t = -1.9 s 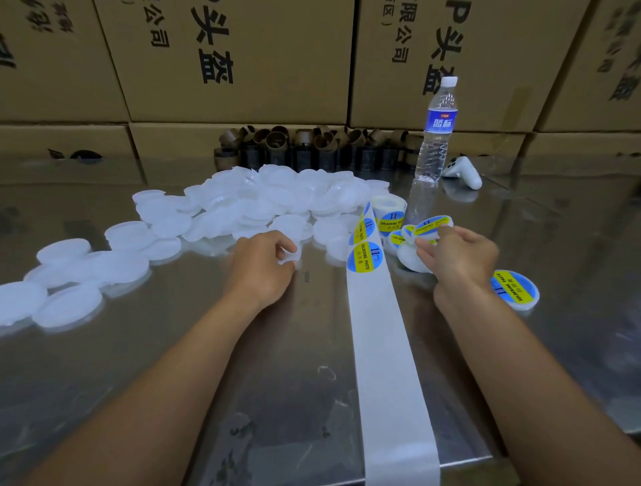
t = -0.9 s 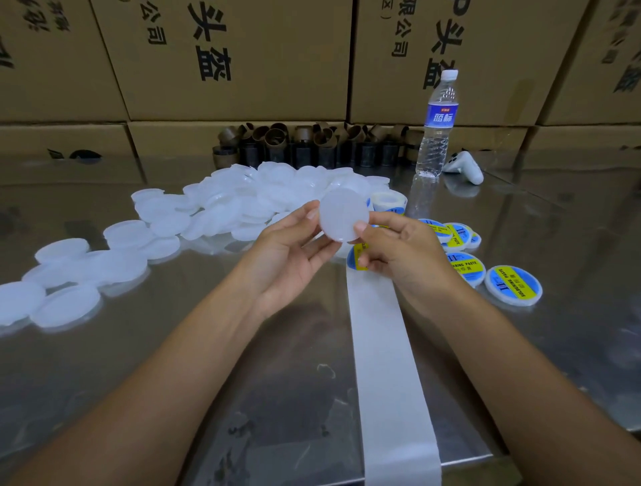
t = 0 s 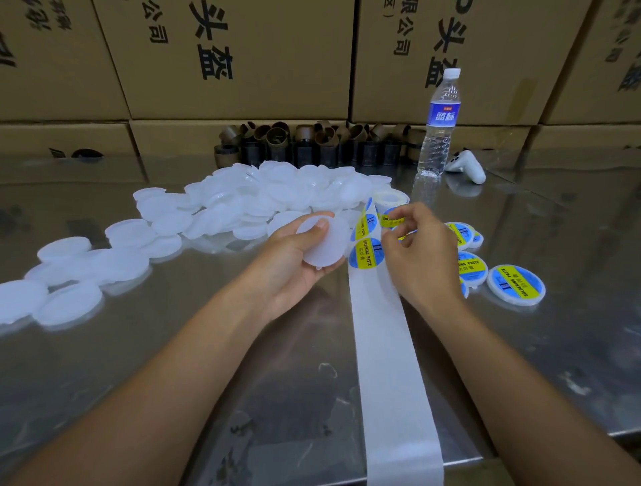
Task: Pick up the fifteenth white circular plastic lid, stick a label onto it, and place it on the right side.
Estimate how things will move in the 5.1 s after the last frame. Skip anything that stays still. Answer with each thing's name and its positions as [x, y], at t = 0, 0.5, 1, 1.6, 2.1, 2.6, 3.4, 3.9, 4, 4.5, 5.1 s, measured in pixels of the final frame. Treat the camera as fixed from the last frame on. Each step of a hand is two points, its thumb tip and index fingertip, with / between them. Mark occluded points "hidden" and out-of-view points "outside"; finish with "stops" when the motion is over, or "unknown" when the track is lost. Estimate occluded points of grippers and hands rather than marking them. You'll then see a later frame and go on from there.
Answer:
white round plastic lid: [322, 241] [310, 250] [322, 263] [316, 259] [317, 258] [316, 258] [313, 259] [303, 251] [294, 248] [322, 249] [336, 256]
roll of labels with long white backing strip: [381, 321] [379, 317] [373, 313] [361, 318] [359, 319] [358, 319] [353, 317] [365, 310] [377, 321] stops
round blue and yellow sticker: [366, 253] [365, 245] [359, 237] [352, 242] [352, 244] [351, 244] [349, 260] [380, 212] [380, 194] [354, 219] [343, 257]
round blue and yellow sticker: [365, 226] [368, 219] [363, 210] [361, 211] [357, 211] [350, 211] [349, 218] [341, 212] [356, 248] stops
left hand: [326, 221]/[335, 218] [324, 228]/[329, 228] [345, 240]/[355, 242] [342, 249]/[349, 235] [342, 250]/[349, 230] [341, 250]/[344, 232] [335, 235]/[342, 237] [318, 223]/[323, 224] [303, 216]/[308, 215] [305, 200]/[340, 227] [314, 200]/[362, 238]
right hand: [385, 226]/[385, 213] [371, 235]/[380, 221] [367, 230]/[375, 221] [359, 235]/[359, 214] [356, 237]/[352, 214] [355, 238]/[350, 219] [341, 253]/[348, 250] [392, 190]/[385, 211] [378, 206]/[388, 197] [365, 221]/[353, 201] [340, 242]/[317, 243]

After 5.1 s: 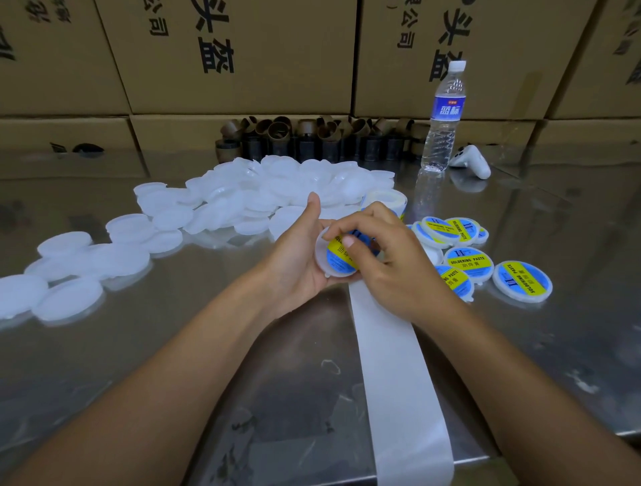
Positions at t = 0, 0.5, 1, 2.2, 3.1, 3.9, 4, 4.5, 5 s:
white round plastic lid: [339, 252] [341, 252] [343, 252] [341, 242] [355, 218] [347, 214] [347, 213] [444, 202] [423, 223]
round blue and yellow sticker: [347, 252] [346, 253] [345, 253] [342, 243] [355, 217] [347, 214] [347, 213] [443, 201] [423, 221]
left hand: [317, 194]/[366, 233] [311, 191]/[366, 236] [315, 192]/[371, 237] [341, 212]/[360, 222] [355, 224]/[356, 217] [337, 214]/[342, 211] [338, 215]/[342, 212] [288, 214]/[295, 202] [309, 242]/[296, 219]
right hand: [343, 237]/[320, 238] [338, 243]/[319, 238] [339, 244]/[320, 236] [353, 217]/[361, 202] [353, 216]/[356, 211] [352, 224]/[357, 200] [352, 227]/[357, 197] [457, 202]/[454, 183] [435, 210]/[448, 204]

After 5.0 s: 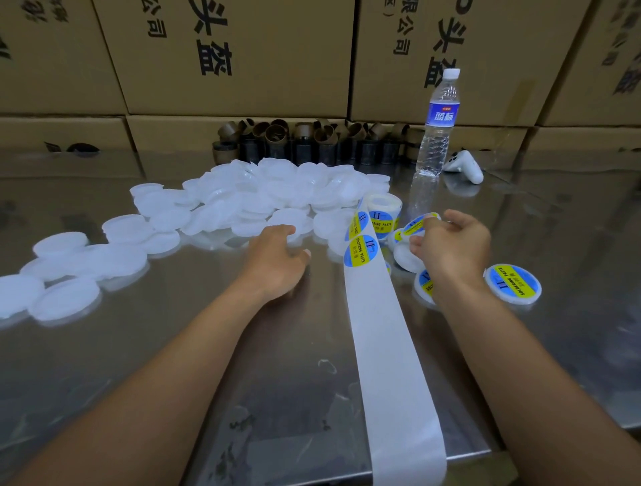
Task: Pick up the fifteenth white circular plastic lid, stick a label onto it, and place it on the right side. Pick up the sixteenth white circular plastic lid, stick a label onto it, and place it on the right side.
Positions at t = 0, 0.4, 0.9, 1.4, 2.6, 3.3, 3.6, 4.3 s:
white round plastic lid: [290, 221] [290, 221] [301, 218] [306, 215] [333, 220] [321, 238] [309, 241] [321, 252]
round blue and yellow sticker: [362, 251] [362, 251] [362, 251] [362, 251] [362, 251] [362, 251] [358, 251] [358, 237]
left hand: [306, 244]/[293, 221] [300, 249]/[296, 234] [302, 238]/[280, 207] [308, 232]/[289, 193] [332, 208]/[318, 186] [319, 222]/[337, 212] [313, 222]/[326, 214] [343, 237]/[344, 237]
right hand: [429, 214]/[442, 208] [433, 211]/[446, 197] [408, 216]/[416, 200] [405, 216]/[409, 200] [349, 223]/[348, 216] [377, 213]/[377, 206] [358, 235]/[368, 216] [360, 228]/[372, 214]

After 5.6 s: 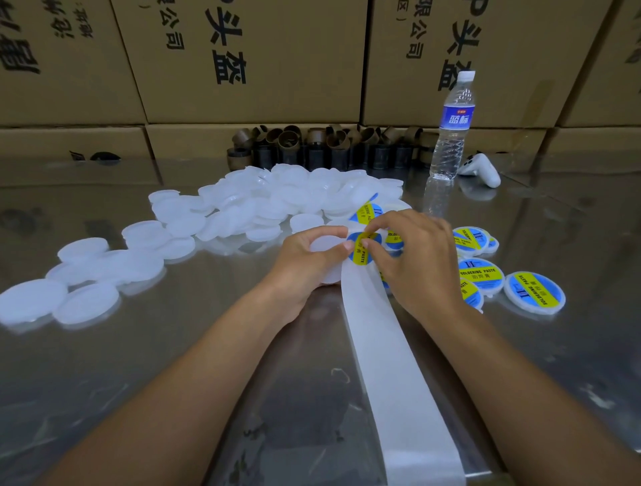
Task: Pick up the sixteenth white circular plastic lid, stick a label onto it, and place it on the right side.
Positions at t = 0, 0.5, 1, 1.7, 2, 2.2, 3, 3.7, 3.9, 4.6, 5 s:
white round plastic lid: [329, 259] [323, 260] [311, 251] [334, 245] [346, 250] [351, 254] [352, 257] [355, 256] [355, 256] [345, 241] [355, 239]
roll of labels with long white backing strip: [375, 323] [360, 322] [391, 328] stops
round blue and yellow sticker: [364, 248] [362, 264] [383, 203] [372, 216] [354, 246] [353, 254] [354, 258] [358, 255] [357, 254] [346, 241] [354, 239]
left hand: [355, 242]/[353, 234] [341, 234]/[352, 235] [321, 218]/[327, 222] [314, 202]/[348, 220] [322, 202]/[368, 225] [327, 203]/[380, 229] [330, 204]/[389, 231] [354, 275]/[393, 242] [354, 278]/[389, 245] [346, 218]/[365, 215] [345, 218]/[359, 227]
right hand: [366, 239]/[367, 232] [350, 259]/[364, 255] [389, 228]/[396, 210] [379, 226]/[379, 196] [364, 235]/[347, 224] [360, 242]/[333, 235] [356, 251]/[333, 241] [359, 245]/[332, 227] [358, 245]/[333, 225] [359, 224]/[365, 227] [369, 219]/[371, 248]

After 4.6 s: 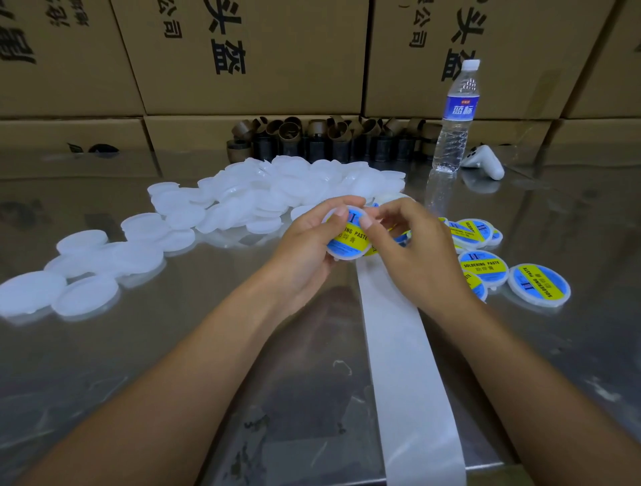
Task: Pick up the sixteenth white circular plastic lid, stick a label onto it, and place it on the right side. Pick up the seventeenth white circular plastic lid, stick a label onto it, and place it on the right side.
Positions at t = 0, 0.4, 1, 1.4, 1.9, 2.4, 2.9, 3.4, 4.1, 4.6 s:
white round plastic lid: [348, 233] [357, 230] [358, 218] [430, 197] [456, 217] hidden hidden hidden hidden hidden
roll of labels with long white backing strip: [394, 320] [394, 320] [394, 320] [394, 320] [394, 313] [392, 311] [409, 303] [436, 289] [399, 304] [357, 315]
round blue and yellow sticker: [349, 233] [357, 230] [358, 217] [430, 196] [456, 215] hidden hidden hidden hidden hidden
left hand: [348, 209]/[368, 206] [347, 209]/[362, 218] [354, 218]/[359, 217] [352, 230]/[351, 222] [367, 236]/[375, 231] [368, 231]/[383, 234] [361, 217]/[379, 223] [361, 218]/[374, 216] [356, 228]/[348, 216] [342, 216]/[367, 243]
right hand: [361, 215]/[368, 219] [372, 210]/[373, 240] [350, 233]/[361, 201] [431, 199]/[446, 168] [456, 224]/[483, 207] [384, 226]/[398, 208] [396, 217]/[403, 199] [454, 209]/[471, 193] [382, 220]/[363, 237] [353, 264]/[331, 252]

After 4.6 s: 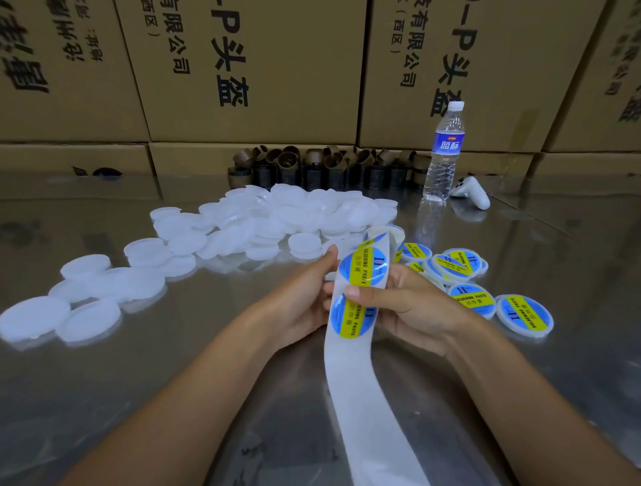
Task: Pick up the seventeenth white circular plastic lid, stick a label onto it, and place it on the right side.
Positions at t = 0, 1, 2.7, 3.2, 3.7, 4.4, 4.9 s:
roll of labels with long white backing strip: [350, 344] [312, 353] [365, 321] [365, 323] [366, 325] [380, 330] [362, 322]
left hand: [337, 247]/[361, 272] [355, 260]/[379, 263] [345, 222]/[378, 231] [346, 272]/[358, 272] [347, 248]/[362, 256] [342, 230]/[368, 257] [337, 389]/[336, 415]
right hand: [346, 295]/[326, 282] [388, 238]/[375, 256] [378, 261]/[374, 248] unknown

